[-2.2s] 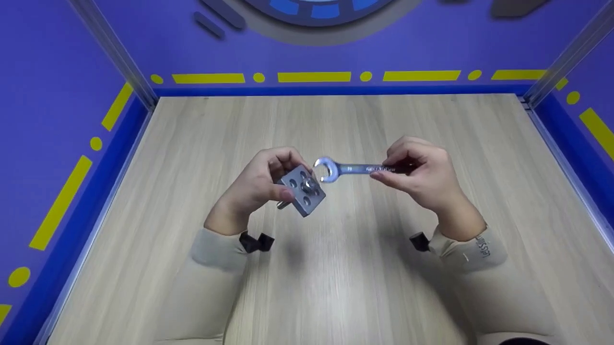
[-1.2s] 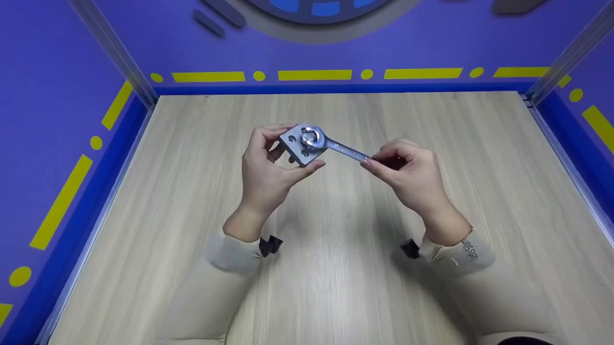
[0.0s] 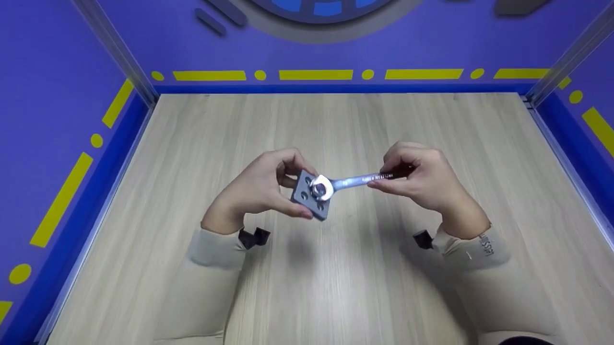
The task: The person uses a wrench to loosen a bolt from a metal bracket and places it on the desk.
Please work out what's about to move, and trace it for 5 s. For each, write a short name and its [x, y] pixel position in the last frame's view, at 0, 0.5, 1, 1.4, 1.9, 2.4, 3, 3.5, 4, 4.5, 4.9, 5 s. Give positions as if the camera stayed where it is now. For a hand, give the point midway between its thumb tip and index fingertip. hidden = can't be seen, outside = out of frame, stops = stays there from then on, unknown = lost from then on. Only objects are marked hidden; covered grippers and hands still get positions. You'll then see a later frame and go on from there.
silver combination wrench: [366, 179] [383, 168] [457, 109] [469, 115] [478, 128] [480, 135] [478, 136] [487, 142] stops
square gray metal bracket with holes: [311, 196] [311, 200] [307, 193] [307, 192] [304, 187] [304, 186] [301, 181] [302, 169] [302, 151] [314, 153] [318, 156] [318, 156]
silver hex bolt: [319, 190] [317, 197] [312, 189] [313, 187] [310, 184] [310, 182] [307, 177] [308, 164] [307, 148] [318, 149] [326, 153] [325, 154]
left hand: [316, 200] [314, 205] [309, 198] [310, 196] [308, 193] [307, 191] [305, 186] [305, 174] [305, 154] [318, 154] [324, 159] [325, 160]
right hand: [380, 184] [401, 172] [466, 121] [478, 129] [488, 140] [491, 147] [493, 148] [479, 110] [398, 117] [334, 148] [328, 160] [328, 161]

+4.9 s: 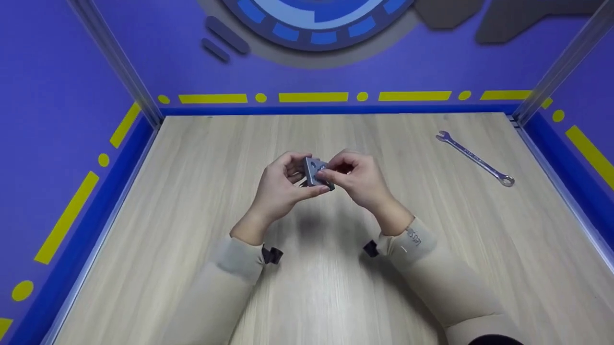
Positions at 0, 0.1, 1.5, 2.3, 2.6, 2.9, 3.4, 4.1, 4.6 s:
left hand: [322, 176] [322, 177] [322, 182] [323, 181] [323, 181] [324, 183] stops

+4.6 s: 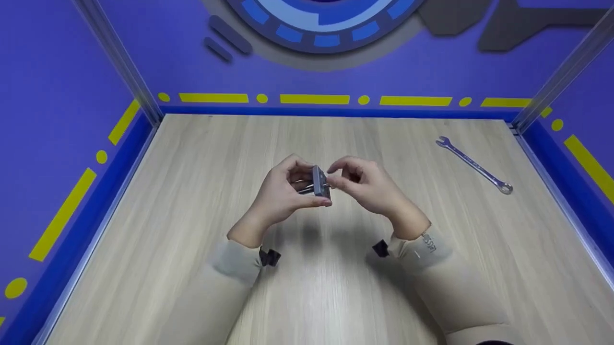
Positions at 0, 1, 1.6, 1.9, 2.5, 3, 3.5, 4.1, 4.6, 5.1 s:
square gray metal bracket with holes: [320, 183] [320, 162] [325, 156] [324, 155] [319, 159] [321, 160] [313, 167] [311, 176] [309, 176] [316, 169]
silver hex bolt: [326, 183] [328, 162] [330, 158] [330, 157] [327, 161] [328, 161] [321, 170] [319, 179] [317, 179] [324, 172]
left hand: [326, 190] [327, 166] [333, 163] [331, 161] [326, 163] [329, 165] [321, 172] [320, 183] [319, 185] [325, 176]
right hand: [331, 183] [337, 158] [336, 162] [334, 161] [334, 155] [333, 166] [327, 175] [328, 181] [322, 183] [330, 176]

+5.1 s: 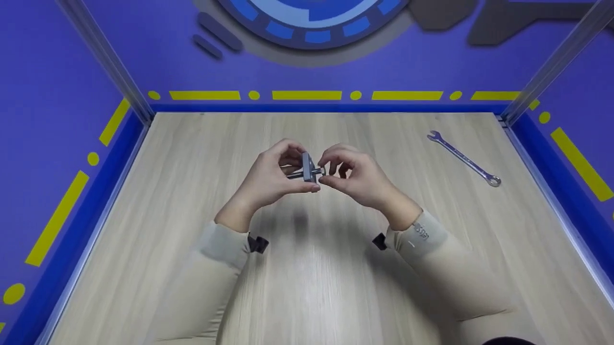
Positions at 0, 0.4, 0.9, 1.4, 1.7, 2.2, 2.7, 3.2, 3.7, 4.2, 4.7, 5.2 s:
square gray metal bracket with holes: [309, 169] [315, 161] [308, 160] [306, 159] [307, 155] [310, 159] stops
silver hex bolt: [317, 172] [323, 164] [316, 161] [315, 159] [315, 157] [318, 161] stops
left hand: [318, 175] [324, 167] [317, 165] [313, 163] [314, 160] [318, 164] stops
right hand: [323, 175] [329, 167] [321, 166] [325, 160] [330, 160] [325, 167] [328, 163] [328, 169] [327, 169] [333, 165] stops

